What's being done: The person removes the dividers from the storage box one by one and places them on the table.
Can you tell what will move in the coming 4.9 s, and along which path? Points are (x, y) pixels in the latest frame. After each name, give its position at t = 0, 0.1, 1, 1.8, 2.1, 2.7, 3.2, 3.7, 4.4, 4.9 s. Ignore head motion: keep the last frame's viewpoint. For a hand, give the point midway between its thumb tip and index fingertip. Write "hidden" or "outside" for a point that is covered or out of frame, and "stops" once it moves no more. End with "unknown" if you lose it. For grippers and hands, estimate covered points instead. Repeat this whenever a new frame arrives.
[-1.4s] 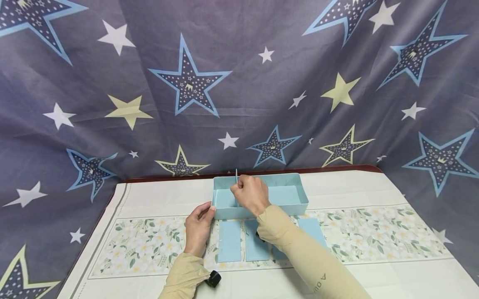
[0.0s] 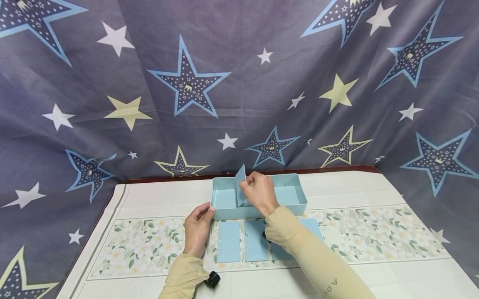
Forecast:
light blue plastic divider: (240, 185) (241, 185) (252, 187) (265, 195) (271, 198) (287, 205) (305, 210) (318, 218) (332, 227) (334, 232)
right hand: (241, 184) (242, 184) (253, 188) (266, 194) (272, 197) (290, 205) (307, 210) (322, 218) (335, 224) (337, 229)

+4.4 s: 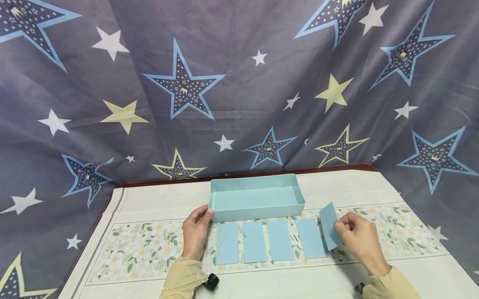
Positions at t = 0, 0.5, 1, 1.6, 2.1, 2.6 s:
light blue plastic divider: (330, 226) (332, 231) (333, 232) (335, 233) stops
right hand: (332, 223) (334, 228) (334, 230) (339, 232) (341, 235) (342, 235)

